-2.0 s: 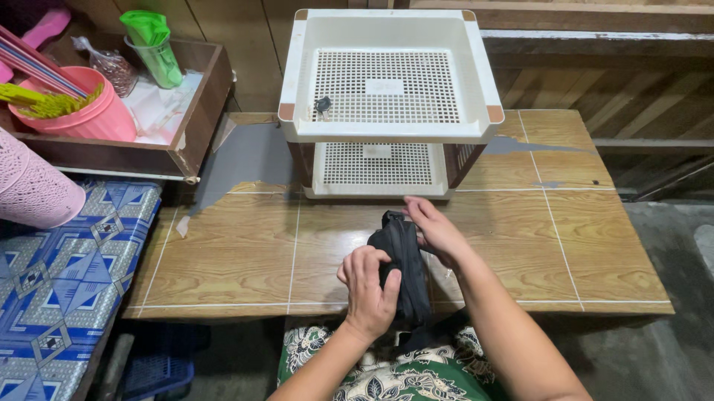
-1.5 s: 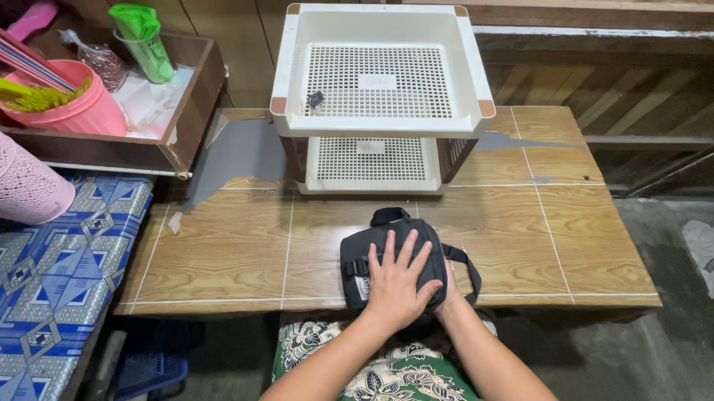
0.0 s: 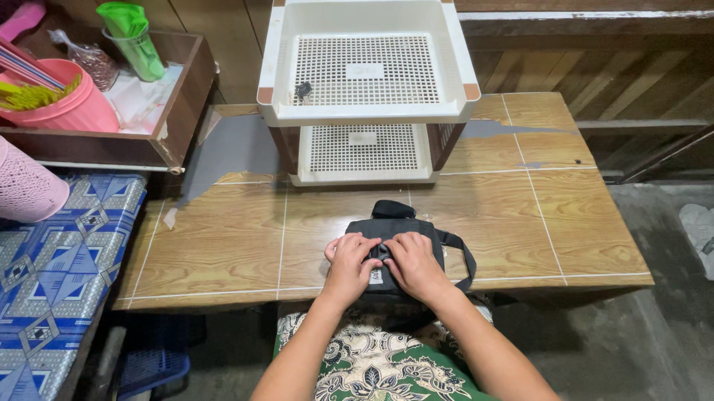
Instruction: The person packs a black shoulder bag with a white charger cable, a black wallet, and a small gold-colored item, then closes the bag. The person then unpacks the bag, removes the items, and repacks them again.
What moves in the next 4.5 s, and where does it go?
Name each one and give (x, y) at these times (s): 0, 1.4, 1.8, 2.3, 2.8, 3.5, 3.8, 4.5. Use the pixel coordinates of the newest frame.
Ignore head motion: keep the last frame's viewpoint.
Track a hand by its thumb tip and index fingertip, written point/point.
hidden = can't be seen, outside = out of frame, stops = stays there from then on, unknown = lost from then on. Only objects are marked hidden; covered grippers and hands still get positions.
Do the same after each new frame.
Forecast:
black shoulder bag: (393, 260) (408, 260) (405, 260) (405, 261) (404, 262) (400, 258) (402, 253) (391, 251)
left hand: (379, 263)/(378, 242) (412, 227)/(406, 218) (414, 220)/(406, 221) (416, 218)/(406, 224) (415, 219)/(405, 226) (415, 219)/(405, 222) (411, 213)/(401, 217) (403, 212)/(395, 217)
right hand: (388, 264)/(386, 244) (454, 239)/(446, 226) (422, 233)/(423, 224) (429, 251)/(430, 246) (433, 266)/(429, 257) (423, 274)/(424, 266) (371, 143)/(370, 134) (301, 106)/(307, 97)

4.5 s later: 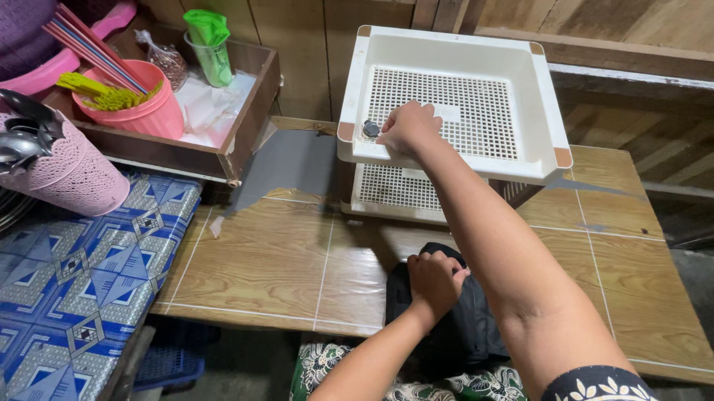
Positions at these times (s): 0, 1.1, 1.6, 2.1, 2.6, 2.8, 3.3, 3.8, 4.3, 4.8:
black shoulder bag: (448, 311) (462, 327) (461, 327) (465, 330) (468, 330) (468, 328) (469, 328) stops
small black key bunch: (371, 130) (504, 316) hidden hidden hidden hidden hidden hidden hidden hidden
left hand: (467, 271)/(457, 273) (472, 311)/(477, 315) (482, 315)/(485, 314) (479, 314)/(484, 313) (487, 337)/(492, 323) (476, 387)/(480, 366) (477, 371)/(479, 370) (482, 372)/(481, 365) (484, 369)/(485, 362) (483, 366)/(489, 361)
right hand: (378, 146)/(385, 137) (524, 310)/(528, 305) (479, 312)/(473, 310) (494, 288)/(464, 298) (499, 360)/(497, 349) (487, 375)/(490, 362) (495, 361)/(501, 356) (492, 362)/(495, 357) (498, 357)/(503, 351) (497, 345)/(500, 338)

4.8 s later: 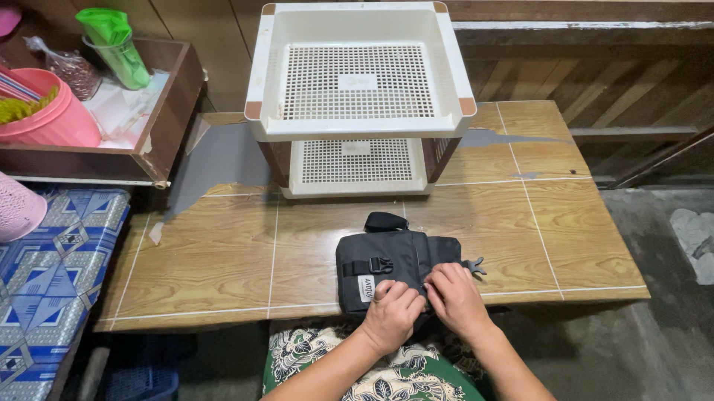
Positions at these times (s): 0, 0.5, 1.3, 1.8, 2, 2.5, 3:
left hand: (415, 308)/(420, 303) (414, 312)/(420, 306) (371, 275)/(370, 255) (353, 280)/(352, 260) (360, 281)/(360, 261) (363, 280)/(363, 260) (367, 279)/(367, 263)
right hand: (427, 287)/(429, 281) (418, 246)/(421, 241) (442, 273)/(439, 255) (388, 281)/(385, 260) (389, 280)/(387, 260) (392, 279)/(390, 260) (391, 278)/(387, 253)

